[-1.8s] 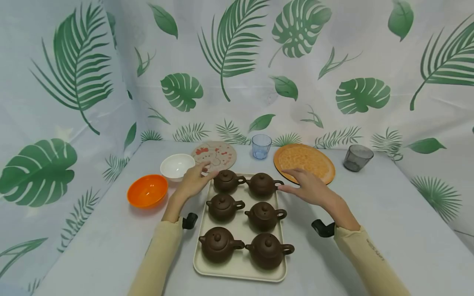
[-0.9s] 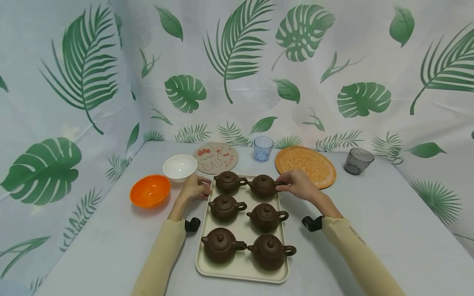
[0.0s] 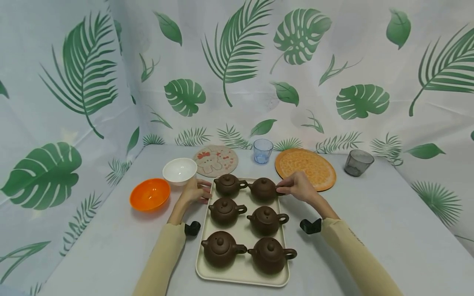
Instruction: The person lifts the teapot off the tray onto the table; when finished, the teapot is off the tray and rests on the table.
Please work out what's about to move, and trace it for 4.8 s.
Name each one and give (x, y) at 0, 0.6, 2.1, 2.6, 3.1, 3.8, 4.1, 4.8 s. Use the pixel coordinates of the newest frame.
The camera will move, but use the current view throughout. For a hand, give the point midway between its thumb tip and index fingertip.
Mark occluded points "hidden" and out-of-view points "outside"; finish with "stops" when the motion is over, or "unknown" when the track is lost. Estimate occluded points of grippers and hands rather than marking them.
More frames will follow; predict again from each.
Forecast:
brown clay teapot: (264, 189) (295, 186) (343, 200) stops
right hand: (285, 188) (318, 185) (365, 199) (364, 190) (311, 172) (253, 181) (250, 182) (248, 184)

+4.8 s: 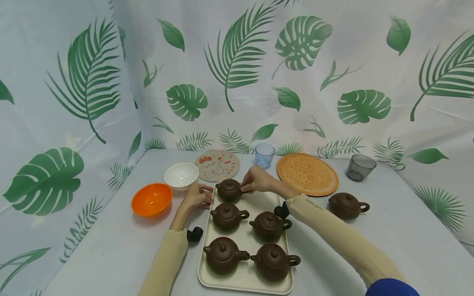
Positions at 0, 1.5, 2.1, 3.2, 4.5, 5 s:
brown clay teapot: (229, 191) (292, 193) (294, 197) (298, 197) stops
brown clay teapot: (267, 226) (267, 226) (267, 226) (267, 226) (279, 221) (333, 224)
right hand: (250, 189) (313, 192) (315, 195) (294, 194) (302, 218) (356, 223)

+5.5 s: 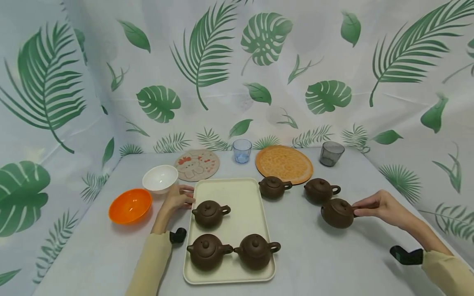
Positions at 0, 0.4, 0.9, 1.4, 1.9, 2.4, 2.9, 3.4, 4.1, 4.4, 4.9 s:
brown clay teapot: (208, 214) (208, 214) (208, 214) (208, 214) (208, 214) (208, 214) (208, 214) (221, 210) (270, 205) (277, 207) (279, 210)
right hand: (359, 211) (361, 214) (348, 200) (281, 193) (246, 200) (233, 209) (230, 210) (242, 203) (290, 201) (297, 202) (300, 205)

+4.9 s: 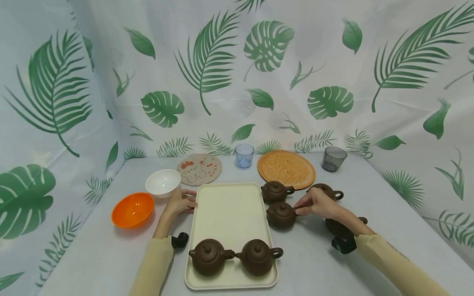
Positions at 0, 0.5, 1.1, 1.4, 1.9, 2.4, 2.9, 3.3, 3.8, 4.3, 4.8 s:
brown clay teapot: (256, 257) (256, 257) (256, 257) (256, 257) (256, 257) (260, 255) (300, 245) (340, 245) (357, 252) stops
right hand: (302, 210) (297, 201) (279, 232) (278, 247) (278, 253) (282, 249) (322, 239) (363, 241) (381, 248) (380, 247) (333, 220)

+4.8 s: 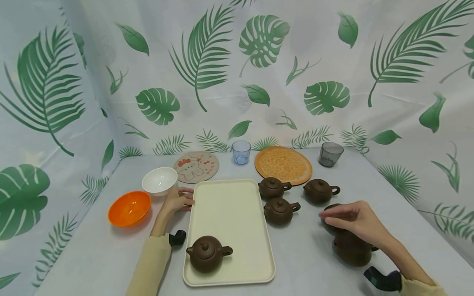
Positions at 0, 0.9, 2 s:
brown clay teapot: (206, 253) (206, 254) (255, 236)
right hand: (330, 216) (229, 248) (277, 231)

